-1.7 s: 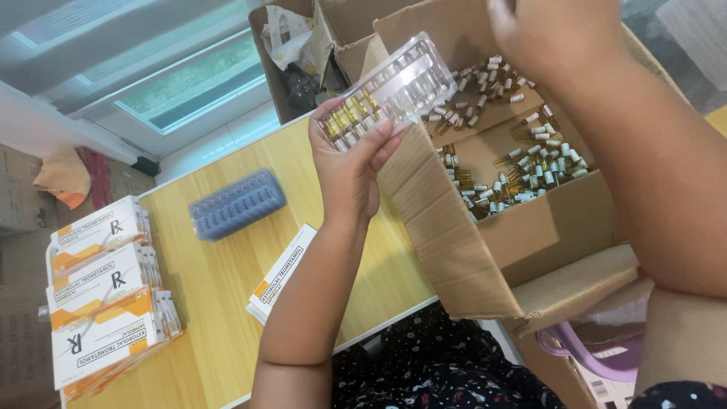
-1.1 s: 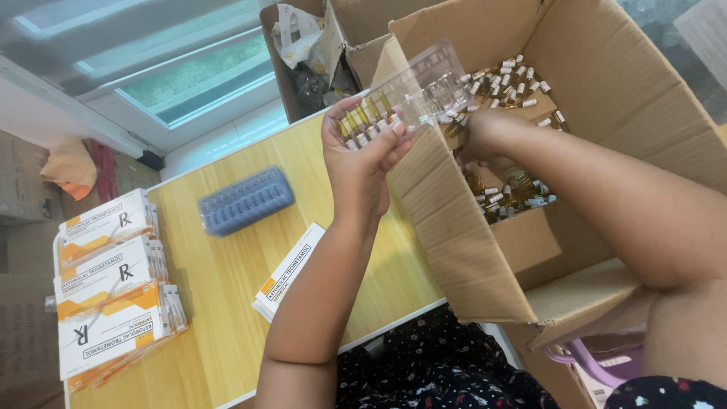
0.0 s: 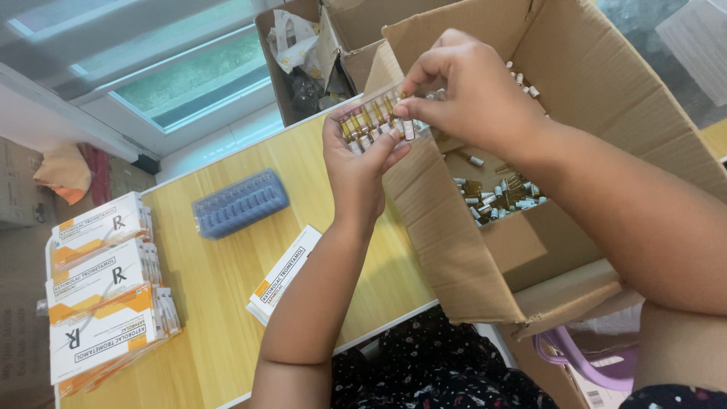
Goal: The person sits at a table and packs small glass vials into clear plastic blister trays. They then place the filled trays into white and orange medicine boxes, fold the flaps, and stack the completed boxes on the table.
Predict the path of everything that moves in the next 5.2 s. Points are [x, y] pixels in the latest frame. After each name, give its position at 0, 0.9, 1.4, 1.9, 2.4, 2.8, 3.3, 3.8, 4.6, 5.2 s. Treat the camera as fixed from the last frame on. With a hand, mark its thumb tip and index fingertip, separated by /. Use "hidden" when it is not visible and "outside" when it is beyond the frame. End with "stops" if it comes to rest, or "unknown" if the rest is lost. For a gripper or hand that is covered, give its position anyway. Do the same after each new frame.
clear plastic blister tray: [392, 114] [390, 118] [377, 109] [372, 112] [378, 119] [374, 120] [383, 126] [371, 121] [379, 119] [380, 128]
small amber glass vial: [389, 117] [375, 121] [372, 115] [369, 114] [377, 122] [369, 124] [369, 132] [365, 128] [374, 125] [375, 133]
small amber glass vial: hidden hidden hidden [450, 67] [389, 117] [379, 122] [382, 130] [378, 126] [385, 123] [386, 132]
left hand: [394, 131]/[362, 106] [397, 130]/[371, 107] [386, 128]/[365, 106] [382, 131]/[352, 108] [394, 136]/[375, 114] [396, 141]/[350, 112] [408, 145]/[362, 112] [396, 136]/[347, 109] [391, 139]/[359, 111] [412, 146]/[350, 112]
right hand: [401, 112]/[411, 93] [396, 102]/[422, 84] [470, 160]/[488, 143] [451, 82]/[455, 60] [393, 126]/[398, 73] [403, 101]/[429, 30] [399, 112]/[400, 83] [448, 45]/[452, 46] [511, 82]/[504, 79] [424, 131]/[414, 124]

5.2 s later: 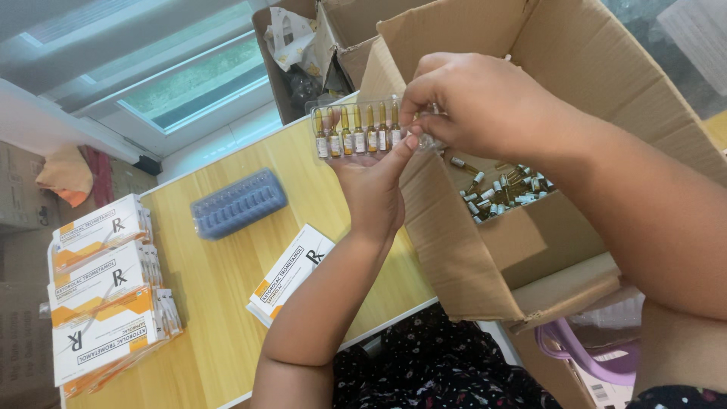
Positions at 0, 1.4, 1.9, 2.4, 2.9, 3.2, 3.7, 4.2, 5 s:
clear plastic blister tray: [376, 126] [368, 128] [370, 126] [354, 122] [353, 125] [356, 124] [344, 126] [346, 128] [314, 158]
small amber glass vial: [371, 131] [361, 132] [363, 129] [347, 126] [346, 129] [350, 129] [339, 132] [338, 135] [309, 159]
small amber glass vial: [383, 130] [373, 132] [375, 129] [359, 127] [357, 128] [362, 128] [351, 130] [350, 132] [323, 161]
small amber glass vial: [395, 126] [385, 129] [387, 125] [371, 126] [370, 127] [373, 127] [363, 126] [362, 128] [340, 160]
small amber glass vial: [409, 125] [398, 127] [400, 124] [384, 122] [383, 123] [386, 123] [375, 120] [375, 124] [355, 160]
small amber glass vial: hidden [418, 126] [413, 130] [397, 120] [396, 121] [399, 121] [387, 116] [388, 116] [370, 159]
small amber glass vial: hidden hidden hidden hidden hidden hidden [447, 67] [402, 116] [384, 160]
left hand: [409, 144]/[346, 110] [396, 137]/[355, 112] [393, 138]/[350, 111] [394, 136]/[335, 111] [391, 138]/[334, 112] [394, 137]/[337, 112] [386, 133]/[334, 110] [384, 134]/[326, 115] [296, 168]/[308, 144]
right hand: [420, 128]/[409, 121] [433, 125]/[419, 116] [426, 144]/[416, 134] [425, 67]/[425, 52] [425, 163]/[431, 158] [448, 186]/[437, 166] [443, 75]/[441, 47] [397, 126]/[385, 67] [372, 163]/[354, 134]

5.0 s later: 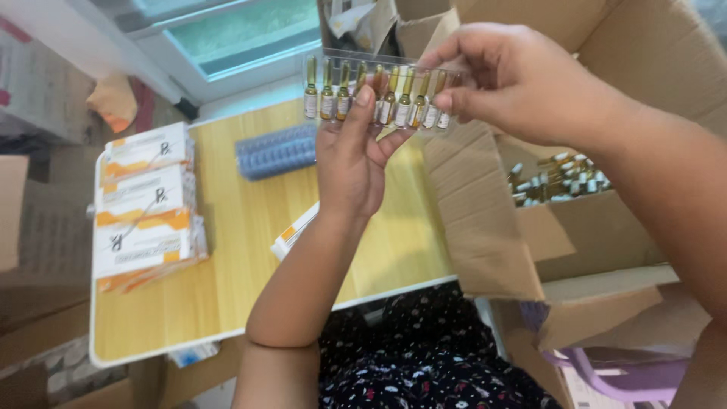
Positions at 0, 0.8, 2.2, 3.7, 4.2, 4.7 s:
clear plastic blister tray: [381, 93] [403, 295] [397, 291] hidden hidden hidden
white and orange medicine box: [300, 232] [295, 225] [294, 237] [340, 238] [346, 234] [347, 246]
small amber glass vial: [375, 93] [392, 291] [392, 292] hidden hidden hidden
small amber glass vial: [389, 98] [403, 296] [402, 296] hidden hidden hidden
small amber glass vial: [404, 100] [415, 303] [412, 300] hidden hidden hidden
small amber glass vial: [419, 102] [427, 311] [422, 302] hidden hidden hidden
small amber glass vial: [434, 103] [438, 318] [432, 303] hidden hidden hidden
small amber glass vial: [448, 107] [449, 328] hidden hidden hidden hidden
left hand: [362, 99]/[374, 81] [310, 267]/[261, 219] [281, 278]/[270, 260] [337, 282]/[293, 258] [325, 265]/[303, 249] [330, 281]/[313, 262]
right hand: [438, 106]/[425, 76] [435, 314]/[433, 281] [417, 303]/[420, 274] [322, 277]/[314, 247] [365, 234]/[368, 225] [345, 270]/[342, 265]

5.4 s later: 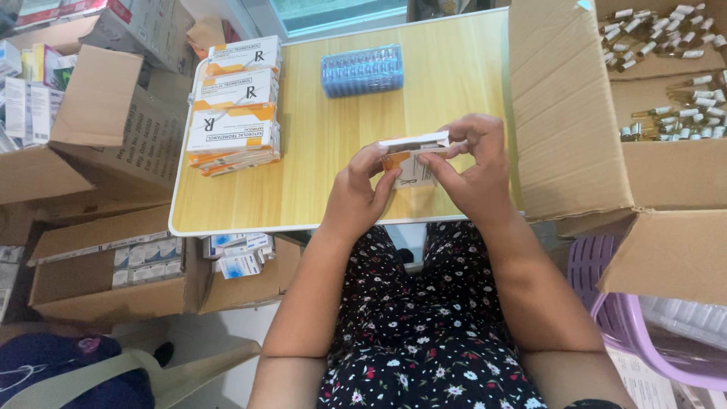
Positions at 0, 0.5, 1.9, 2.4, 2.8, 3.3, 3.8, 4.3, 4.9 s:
left hand: [400, 170]/[383, 145] [399, 169]/[379, 144] [396, 151]/[394, 146] [394, 158]/[399, 148] [394, 160]/[402, 148] [422, 170]/[404, 147] [425, 174]/[408, 161] [441, 179]/[403, 150] [441, 179]/[409, 147]
right hand: [425, 152]/[454, 124] [431, 143]/[435, 139] [435, 156]/[436, 142] [442, 157]/[442, 150] [441, 149]/[439, 142] [432, 151]/[438, 150] [433, 152]/[440, 156] [437, 140]/[442, 147] [437, 153]/[430, 141]

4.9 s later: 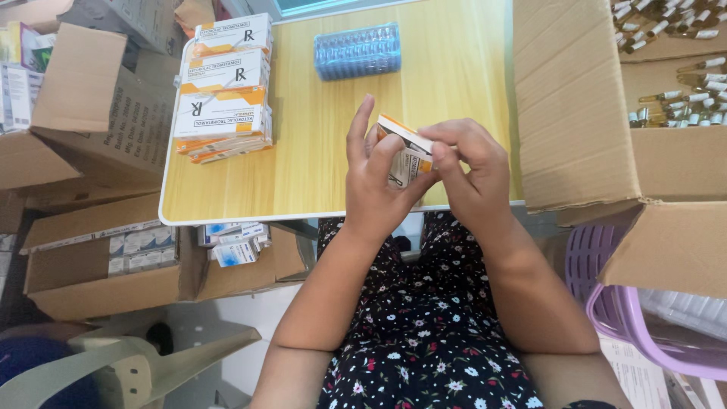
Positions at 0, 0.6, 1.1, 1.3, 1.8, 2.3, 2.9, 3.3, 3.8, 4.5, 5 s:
white and orange medicine box: [404, 151] [404, 153] [401, 158] [400, 158] [395, 172] [386, 175] [310, 176] [195, 45] [199, 68] stops
stack of white and orange medicine boxes: [225, 73] [225, 73] [225, 73] [225, 73] [225, 73] [225, 73] [225, 73] [225, 73] [225, 73] [225, 73] [209, 86]
left hand: [439, 170]/[407, 137] [436, 167]/[396, 131] [423, 173]/[383, 126] [427, 178]/[371, 123] [438, 189]/[372, 141] [384, 177]/[363, 153] [275, 184]/[256, 182] [206, 165]/[153, 143] [217, 148]/[190, 129] [96, 110]/[114, 93] [150, 88]/[156, 67]
right hand: [436, 143]/[428, 131] [424, 161]/[428, 149] [419, 161]/[410, 143] [409, 155]/[409, 144] [389, 152]/[391, 144] [393, 173]/[398, 148] [338, 219]/[333, 167] [243, 102]/[221, 45] [219, 66]/[210, 39] [254, 49]/[267, 42] [221, 62]/[241, 39]

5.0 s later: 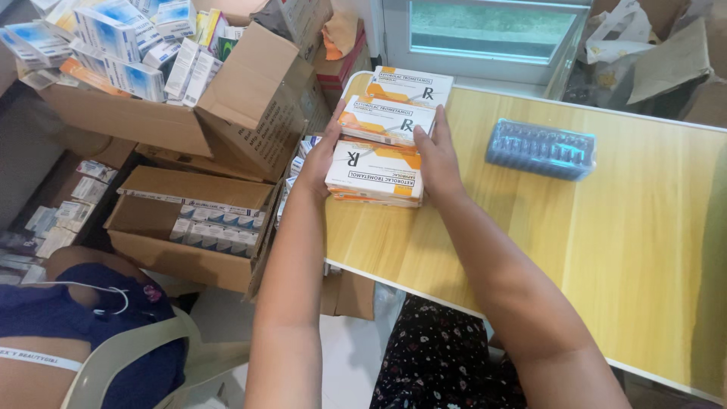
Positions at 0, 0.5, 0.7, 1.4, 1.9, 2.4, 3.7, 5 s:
stack of white and orange medicine boxes: [384, 135] [387, 136] [387, 139] [377, 149] [389, 145] [383, 138] stops
left hand: [337, 124]/[345, 103] [313, 120]/[335, 99] [322, 124]/[352, 103] [326, 80]/[352, 85] [331, 86]/[367, 90] [290, 150]/[314, 126] [303, 108]/[333, 101] [312, 96]/[349, 93]
right hand: [418, 125]/[439, 105] [452, 120]/[446, 106] [432, 132]/[434, 115] [456, 88]/[459, 82] [473, 88]/[451, 80] [458, 113]/[436, 93] [470, 91]/[459, 82] [451, 97]/[441, 89]

